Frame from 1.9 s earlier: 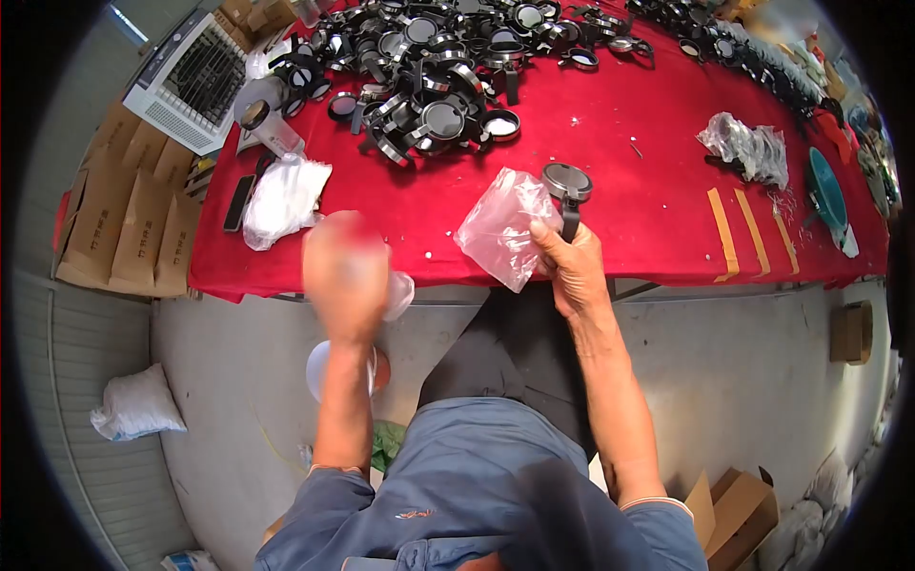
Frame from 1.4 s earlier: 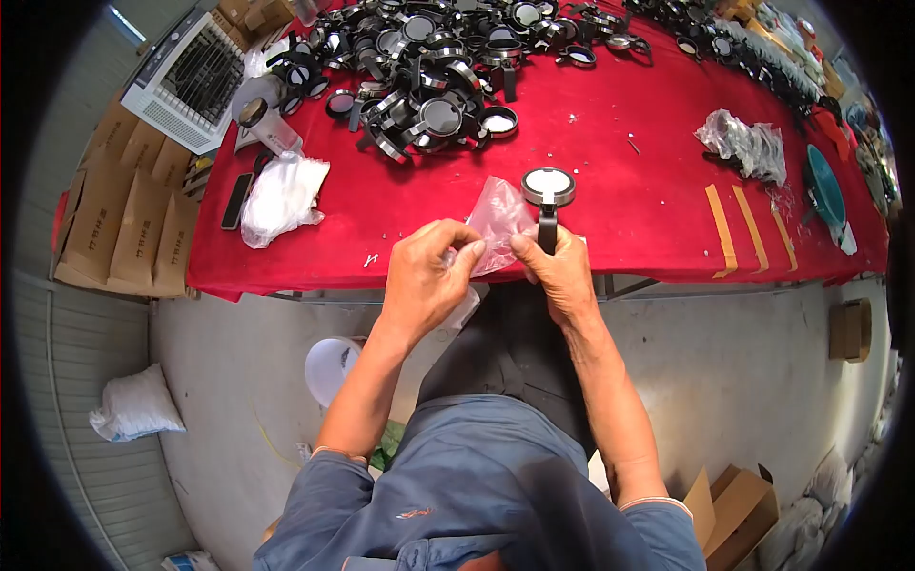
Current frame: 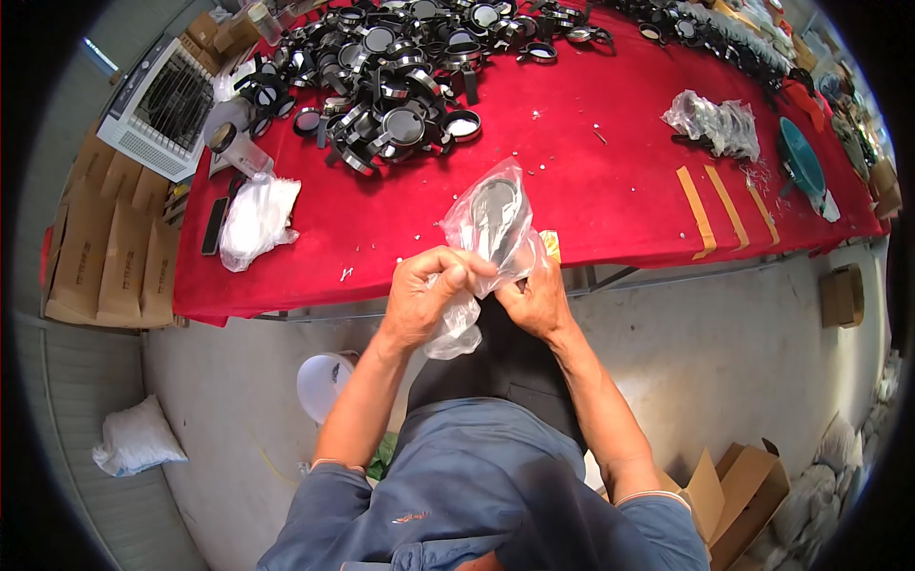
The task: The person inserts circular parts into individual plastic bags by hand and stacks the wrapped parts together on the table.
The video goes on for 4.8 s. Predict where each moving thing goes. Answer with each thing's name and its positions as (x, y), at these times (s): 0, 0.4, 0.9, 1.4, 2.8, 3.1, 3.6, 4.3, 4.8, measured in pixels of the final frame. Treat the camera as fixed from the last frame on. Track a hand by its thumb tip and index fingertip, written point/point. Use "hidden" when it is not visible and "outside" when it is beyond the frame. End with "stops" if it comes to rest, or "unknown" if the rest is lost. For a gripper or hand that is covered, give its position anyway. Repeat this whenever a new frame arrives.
round metal lid with black handle: (496, 207) (497, 220) (459, 195) (527, 191) (680, 109) stops
clear plastic bag: (489, 226) (501, 234) (471, 206) (524, 203) (680, 106) stops
crumpled clear plastic bag: (453, 328) (466, 321) (476, 294) (501, 263) (390, 280) (280, 298) (288, 285) (256, 306) (317, 296)
round metal lid with black handle: (460, 126) (460, 126) (460, 126) (460, 126) (460, 126) (460, 126) (460, 126) (492, 166) (551, 172)
clear plastic bag: hidden hidden hidden hidden hidden hidden (251, 219) (263, 242) (352, 228)
left hand: (470, 271)/(471, 277) (498, 289)/(491, 264) (492, 251)/(476, 227) (521, 257)/(512, 220) (385, 249)/(367, 247) (274, 265)/(253, 266) (283, 253)/(250, 243) (239, 270)/(242, 263) (321, 239)/(335, 237)
right hand: (498, 276)/(496, 253) (486, 296)/(476, 262) (504, 261)/(505, 234) (539, 205)/(549, 195) (635, 123)/(644, 113) (625, 198)/(626, 191) (458, 159)/(468, 134) (522, 175)/(522, 165) (563, 224)/(564, 212)

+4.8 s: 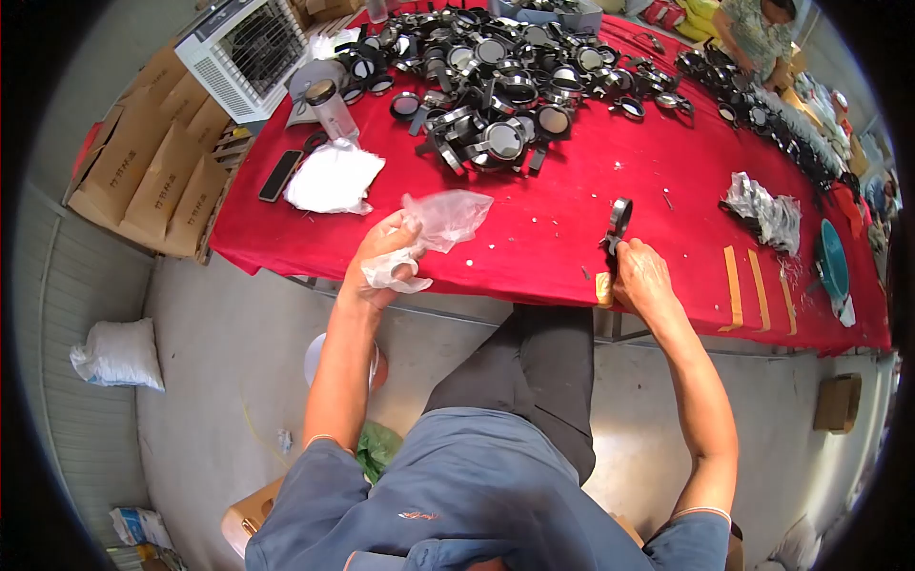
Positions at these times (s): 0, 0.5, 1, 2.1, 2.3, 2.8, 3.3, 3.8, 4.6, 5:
crumpled clear plastic bag: (393, 271) (465, 278) (484, 295) (537, 321) (543, 322) (551, 328) (557, 327) (572, 343) (575, 316) (555, 298)
round metal lid with black handle: (619, 221) (598, 221) (596, 232) (604, 252) (654, 268) (598, 293) (600, 268) (623, 248) (587, 218) (616, 244)
clear plastic bag: (448, 218) (544, 230) (555, 247) (560, 244) (583, 255) (612, 255) (615, 247) (623, 247) (596, 226) (621, 239)
left hand: (416, 219)/(427, 221) (496, 223)/(507, 225) (501, 236)/(517, 246) (546, 265)/(541, 260) (558, 266)/(553, 263) (583, 280)/(591, 272) (589, 287)/(605, 280) (598, 303)/(596, 296) (591, 279)/(587, 258) (589, 289)/(593, 278)
right hand: (622, 270)/(626, 260) (619, 250)/(597, 252) (596, 264)/(594, 272) (592, 282)/(588, 294) (651, 315)/(625, 319) (610, 331)/(621, 335) (613, 309)/(621, 301) (613, 289)/(613, 280) (593, 296)/(614, 266) (611, 268)/(631, 246)

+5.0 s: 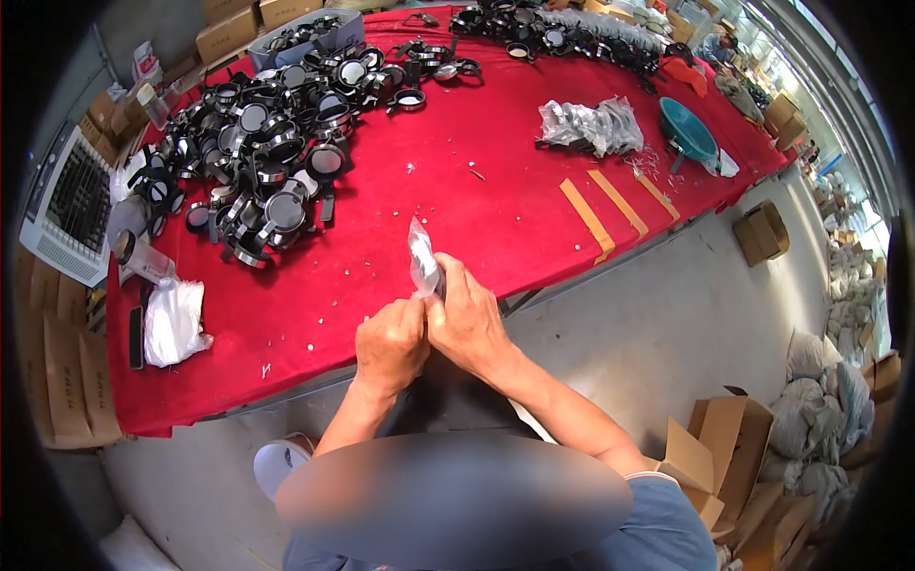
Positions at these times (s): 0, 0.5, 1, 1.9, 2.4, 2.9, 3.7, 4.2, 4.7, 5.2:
crumpled clear plastic bag: (393, 346) (368, 337) (372, 334) (369, 338) (280, 287) (281, 277) (375, 356) (398, 331) (395, 335) (392, 326)
round metal lid with black handle: (425, 261) (530, 110) (544, 118) (547, 122) stops
clear plastic bag: (423, 257) (528, 114) (541, 118) stops
round metal lid with black handle: (283, 211) (283, 211) (283, 211) (283, 211) (284, 212) (265, 190) (476, 265) (478, 267) (465, 286) (479, 267)
left hand: (424, 317)/(420, 306) (361, 306)/(353, 298) (358, 307)/(354, 305) (360, 305)/(353, 308) (270, 241)/(253, 222) (271, 237)/(255, 238) (329, 318)/(357, 301) (382, 338)/(372, 317) (388, 347)/(374, 338) (374, 340)/(371, 331)
right hand: (430, 288)/(440, 255) (528, 103)/(542, 110) (545, 115)/(562, 100) (534, 123)/(561, 90) (464, 266)/(466, 231) (459, 263)/(465, 233) (432, 320)/(416, 303) (417, 326)/(424, 314) (404, 345)/(418, 332) (426, 328)/(427, 313)

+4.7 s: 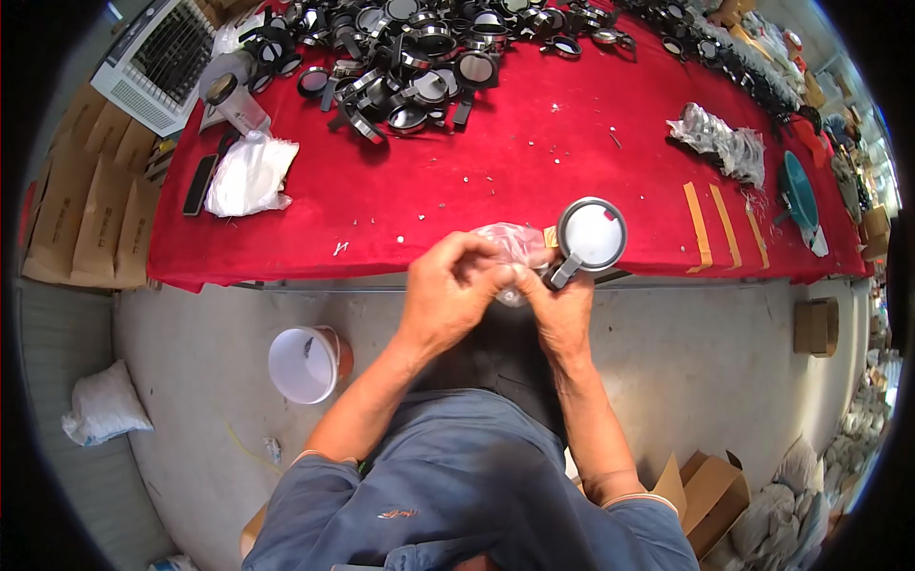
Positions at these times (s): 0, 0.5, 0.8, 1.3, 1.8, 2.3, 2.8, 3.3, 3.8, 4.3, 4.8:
crumpled clear plastic bag: (512, 254) (509, 245) (521, 255) (529, 253) (527, 232) (523, 238) (548, 236) (518, 210) (551, 209) (588, 209) (673, 131)
round metal lid with black handle: (590, 236) (605, 224) (613, 230) (524, 304) (542, 278) (529, 259) (547, 221) (509, 203) (542, 211) (582, 207) (675, 126)
left hand: (503, 263)/(488, 250) (489, 252)/(488, 242) (490, 243)/(484, 227) (519, 251)/(522, 244) (498, 254)/(516, 240) (512, 273)/(539, 263) (535, 300)/(527, 276) (527, 273)/(526, 253) (535, 270)/(530, 270) (548, 260)/(557, 249) (469, 218)/(463, 202)
right hand: (517, 267)/(534, 260) (540, 261)/(545, 247) (586, 293)/(597, 245) (567, 340)/(557, 251) (580, 312)/(559, 263) (538, 314)/(565, 238) (541, 288)/(554, 249) (518, 291)/(530, 237) (537, 252)/(568, 223) (562, 241)/(588, 224) (666, 139)/(679, 143)

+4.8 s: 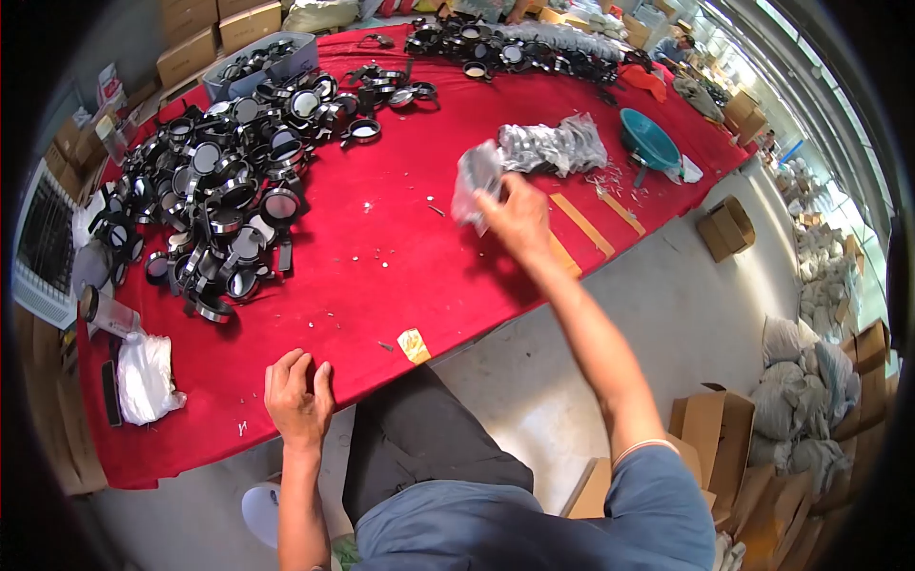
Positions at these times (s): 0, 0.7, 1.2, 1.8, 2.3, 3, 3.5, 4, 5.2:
crumpled clear plastic bag: (478, 184) (493, 138) (487, 135) (482, 146) stops
round metal lid with black handle: (480, 176) (497, 140) (491, 138) (482, 152) stops
round metal lid with black handle: (210, 307) (210, 307) (210, 307) (210, 307) (197, 317) (184, 331) (308, 433) (348, 416) (336, 320)
clear plastic bag: hidden hidden hidden hidden hidden hidden hidden (138, 394) (335, 418)
left hand: (325, 366)/(312, 356) (319, 365)/(315, 364) (318, 364)/(315, 366) (233, 323)/(189, 303) (194, 320)/(188, 318) (161, 342)/(188, 334) (280, 422)/(298, 431) (158, 418)/(147, 406) (312, 435)/(278, 364)
right hand: (477, 192)/(495, 185) (493, 142)/(505, 137) (484, 146)/(495, 136) (419, 323)/(417, 301) unknown

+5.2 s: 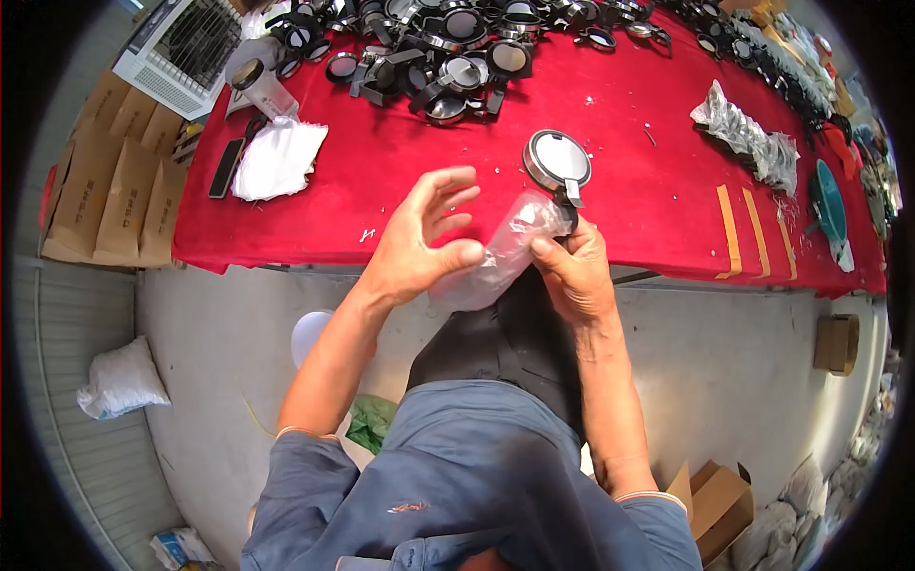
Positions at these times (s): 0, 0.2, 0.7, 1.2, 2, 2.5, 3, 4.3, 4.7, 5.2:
round metal lid with black handle: (558, 161) (558, 169) (600, 174) (599, 192) (633, 201) (565, 263) (541, 217) (612, 158) (717, 89) (706, 101)
clear plastic bag: (500, 254) (509, 264) (518, 261) (528, 217) (547, 237) (584, 232) (531, 212) (606, 167) (711, 93) (704, 98)
left hand: (485, 250)/(469, 176) (497, 229)/(509, 188) (505, 242)/(509, 231) (499, 239)/(485, 230) (512, 214)/(507, 214) (537, 224)/(537, 220) (563, 276)/(566, 275) (554, 253)/(556, 205) (479, 211)/(468, 183) (476, 209)/(468, 184)
right hand: (530, 240)/(531, 213) (542, 258)/(538, 224) (563, 251)/(564, 214) (572, 240)/(564, 223) (604, 254)/(594, 249) (587, 314)/(567, 323) (543, 274)/(553, 271) (612, 171)/(621, 153) (714, 80)/(727, 90) (700, 101)/(704, 90)

